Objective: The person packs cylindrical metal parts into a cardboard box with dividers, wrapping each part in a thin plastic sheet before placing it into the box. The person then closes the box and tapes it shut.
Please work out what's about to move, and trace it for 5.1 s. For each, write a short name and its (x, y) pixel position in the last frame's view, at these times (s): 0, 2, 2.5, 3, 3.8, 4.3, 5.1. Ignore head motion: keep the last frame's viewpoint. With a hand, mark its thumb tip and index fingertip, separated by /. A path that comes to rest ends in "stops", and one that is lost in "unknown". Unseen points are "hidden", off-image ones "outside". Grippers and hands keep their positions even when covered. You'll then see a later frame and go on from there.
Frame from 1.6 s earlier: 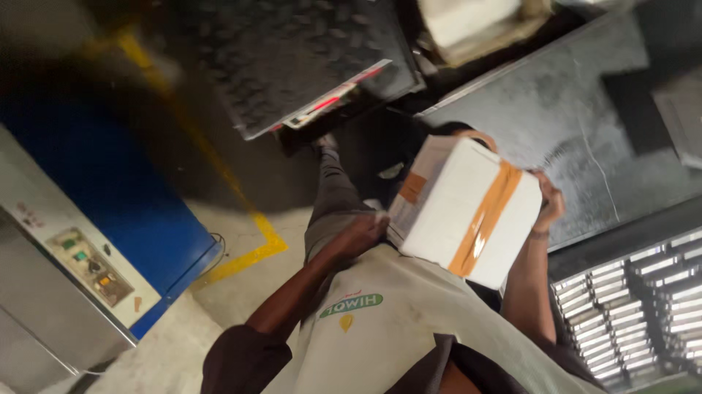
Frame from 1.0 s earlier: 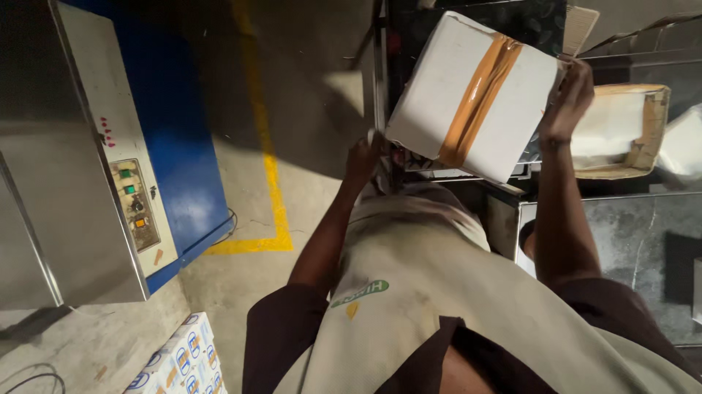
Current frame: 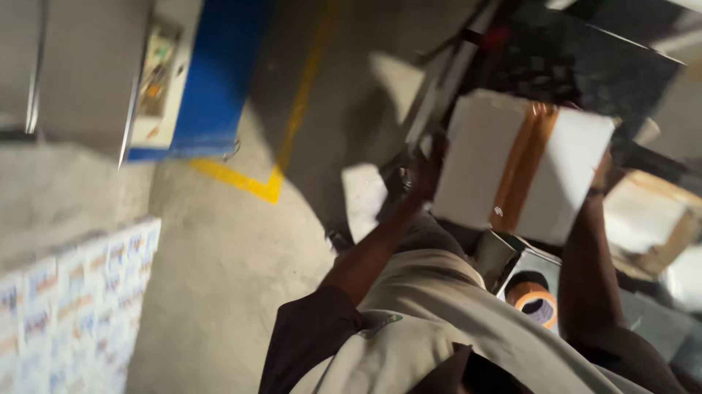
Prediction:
white taped carton: (522, 166) outside outside hidden hidden hidden hidden
brown cardboard box with dividers: hidden hidden hidden hidden hidden (502, 374) (487, 374)
thin bundle of plastic sheets: hidden outside outside (195, 326) (248, 260) (436, 327) (477, 320)
left hand: (448, 143)/(455, 141) outside outside (202, 341)/(200, 335) (281, 266)/(279, 263) (440, 333)/(451, 333) (468, 337)/(478, 337)
right hand: (593, 132)/(571, 126) outside outside outside (319, 364)/(330, 361) (431, 347)/(453, 358) (423, 367)/(439, 376)

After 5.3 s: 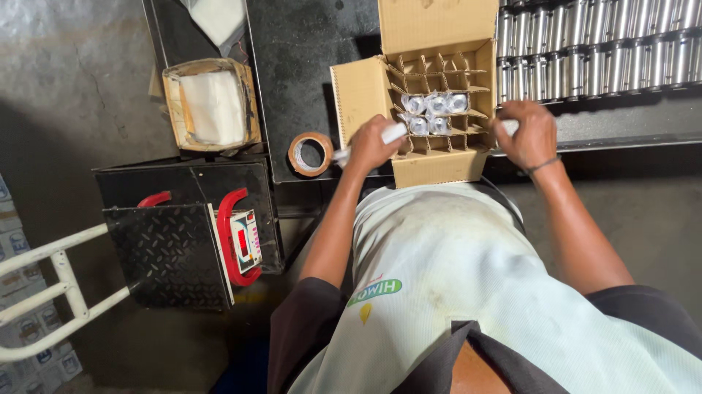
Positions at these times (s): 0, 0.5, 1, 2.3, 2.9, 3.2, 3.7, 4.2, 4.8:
thin bundle of plastic sheets: (378, 140) (363, 125) (359, 101) (382, 148) (449, 116) (413, 119) (444, 152) (381, 165) (410, 154)
steel cylinder: hidden hidden hidden hidden hidden (564, 76) (471, 124) (464, 155) hidden
clear plastic sheet: hidden hidden hidden hidden (467, 128) (446, 127) (458, 112) (442, 145) hidden
left hand: (403, 134)/(399, 122) (399, 122)/(398, 109) (382, 88)/(393, 83) (388, 110)/(393, 92) (465, 121)/(458, 125) (434, 119)/(426, 122) (443, 144)/(448, 137) (399, 135)/(398, 131) (412, 135)/(414, 124)
right hand: (486, 128)/(491, 121) (472, 110)/(477, 103) (466, 80)/(468, 74) (464, 83)/(465, 69) (475, 141)/(475, 115) (531, 96)/(559, 84) (495, 125)/(484, 138) (467, 170)/(469, 142) (430, 152)/(436, 142)

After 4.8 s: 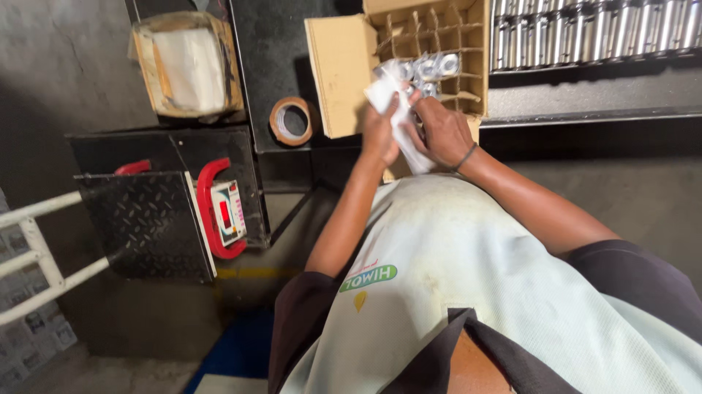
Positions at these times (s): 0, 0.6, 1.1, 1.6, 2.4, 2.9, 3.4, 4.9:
thin bundle of plastic sheets: (397, 120) (402, 105) (408, 94) (395, 128) (384, 126) (416, 94) (406, 93) (405, 117)
steel cylinder: hidden hidden (503, 82) (423, 98) hidden hidden hidden hidden
clear plastic sheet: (395, 88) (436, 93) (433, 72) (421, 113) hidden hidden hidden hidden
clear plastic sheet: hidden hidden hidden hidden hidden (437, 99) (423, 85) (378, 84)
left hand: (400, 100)/(403, 88) (423, 97)/(418, 96) (422, 88)/(418, 79) (401, 103)/(407, 110) (379, 110)/(383, 95) (429, 98)/(423, 92) (423, 87)/(416, 89) (413, 119)/(413, 116)
right hand: (418, 117)/(424, 106) (493, 88)/(508, 49) (521, 81)/(518, 95) (435, 105)/(425, 100) (399, 114)/(402, 101) (479, 71)/(484, 39) unknown

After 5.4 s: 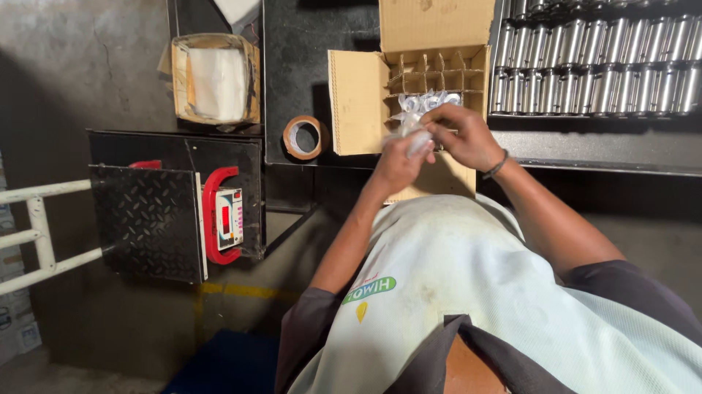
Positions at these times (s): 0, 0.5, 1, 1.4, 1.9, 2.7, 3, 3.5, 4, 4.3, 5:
thin bundle of plastic sheets: (417, 143) (363, 174) (369, 157) (394, 140) (398, 126) (381, 153) (370, 173) (404, 142) (410, 122) (408, 122) (379, 159)
steel cylinder: (430, 126) (390, 129) hidden hidden hidden hidden (394, 132) stops
steel cylinder: hidden hidden hidden hidden hidden (420, 134) (394, 106) stops
steel cylinder: hidden hidden hidden hidden hidden hidden hidden hidden hidden (580, 47) (428, 107)
clear plastic sheet: (408, 129) (391, 131) hidden hidden hidden hidden hidden hidden hidden hidden hidden
clear plastic sheet: hidden hidden hidden (439, 134) (427, 113) (410, 137) (395, 108) hidden hidden hidden hidden
clear plastic sheet: hidden hidden hidden hidden hidden hidden hidden (408, 129) (434, 116) (433, 106) (414, 105)
left hand: (416, 141)/(422, 135) (365, 145)/(365, 146) (371, 129)/(373, 120) (419, 118)/(413, 119) (413, 122)/(405, 123) (378, 115)/(384, 124) (369, 139)/(372, 140) (399, 122)/(403, 108) (428, 129)/(419, 124) (420, 120)/(413, 121) (379, 122)/(385, 129)
right hand: (431, 134)/(425, 122) (388, 139)/(387, 118) (387, 132)/(384, 114) (445, 121)/(455, 113) (533, 63)/(567, 52) (414, 130)/(408, 122) (390, 117)/(385, 100) (416, 126)/(419, 122) (480, 110)/(494, 76) (557, 44)/(575, 49) (428, 122)/(427, 105)

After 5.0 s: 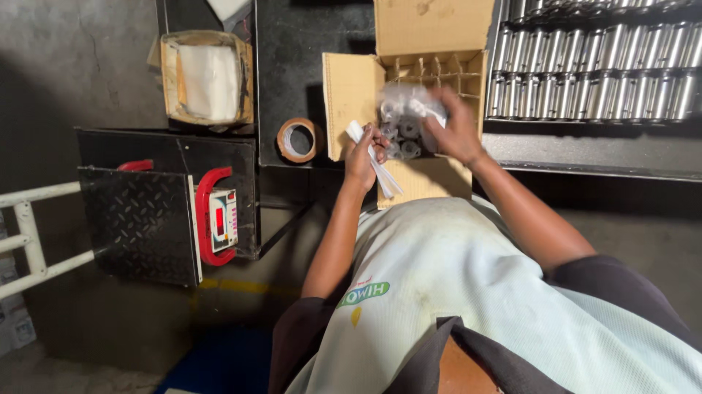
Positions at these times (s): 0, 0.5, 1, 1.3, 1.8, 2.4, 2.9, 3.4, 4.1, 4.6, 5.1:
thin bundle of plastic sheets: (373, 159) (380, 157) (400, 143) (438, 139) (422, 136) (425, 131) (379, 165) (417, 145) hidden hidden hidden
steel cylinder: (422, 107) (413, 86) (413, 91) (413, 91) (413, 91) (413, 91) (413, 91) (413, 91) (413, 91) (413, 91) hidden
steel cylinder: hidden hidden hidden hidden hidden (462, 134) (446, 157) hidden hidden hidden (430, 156)
steel cylinder: hidden hidden hidden hidden hidden hidden hidden hidden hidden (434, 129) (395, 91)
clear plastic sheet: (408, 104) (413, 87) hidden hidden hidden hidden hidden hidden hidden hidden hidden
clear plastic sheet: hidden hidden (442, 123) (448, 147) (444, 122) (438, 112) (433, 149) hidden hidden hidden hidden
clear plastic sheet: hidden hidden hidden hidden hidden hidden hidden (428, 133) (442, 135) (416, 123) (395, 93)
left hand: (373, 121)/(379, 128) (392, 135)/(397, 127) (420, 117)/(422, 110) (455, 134)/(453, 134) (432, 135)/(429, 134) (443, 131)/(438, 132) (379, 131)/(381, 137) (422, 135)/(429, 127) (426, 135)/(415, 146) (449, 142)/(446, 149) (364, 148)/(371, 159)
right hand: (422, 122)/(421, 104) (411, 68)/(420, 56) (445, 116)/(449, 120) (457, 146)/(454, 124) (470, 130)/(477, 101) (478, 151)/(480, 135) (443, 170)/(448, 147) (434, 146)/(436, 139) unknown

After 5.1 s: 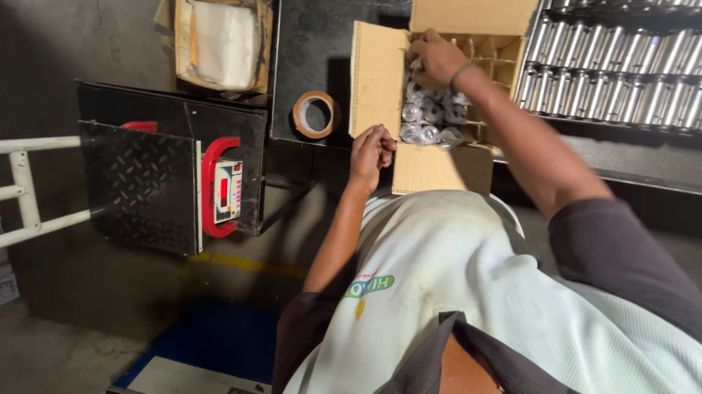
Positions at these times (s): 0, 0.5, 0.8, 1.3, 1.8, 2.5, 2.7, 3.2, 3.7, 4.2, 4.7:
thick bundle of plastic sheets: hidden hidden hidden hidden (235, 46) (235, 46) (235, 46) (235, 47) (232, 47) (220, 16) (396, 149)
steel cylinder: (419, 68) (423, 71) (429, 74) (436, 78) hidden hidden hidden hidden hidden hidden (415, 70)
clear plastic sheet: (419, 70) (427, 73) (434, 78) hidden hidden hidden hidden hidden hidden hidden hidden
left hand: (380, 126)/(385, 138) (367, 142)/(373, 153) (369, 140)/(374, 152) (326, 120)/(332, 128) (244, 56)/(225, 36) (214, 52)/(215, 35) (228, 61)/(222, 58) (236, 56)/(233, 55) (232, 65)/(226, 61) (226, 31)/(218, 33) (384, 136)/(394, 134)
right hand: (410, 72)/(408, 59) (415, 71)/(415, 61) (427, 82)/(423, 64) (434, 110)/(444, 69) (439, 106)/(442, 83) (439, 109)/(441, 86) (438, 110)/(440, 87) (438, 109)/(439, 85) (435, 108)/(437, 85) (427, 102)/(429, 74) (423, 158)/(411, 129)

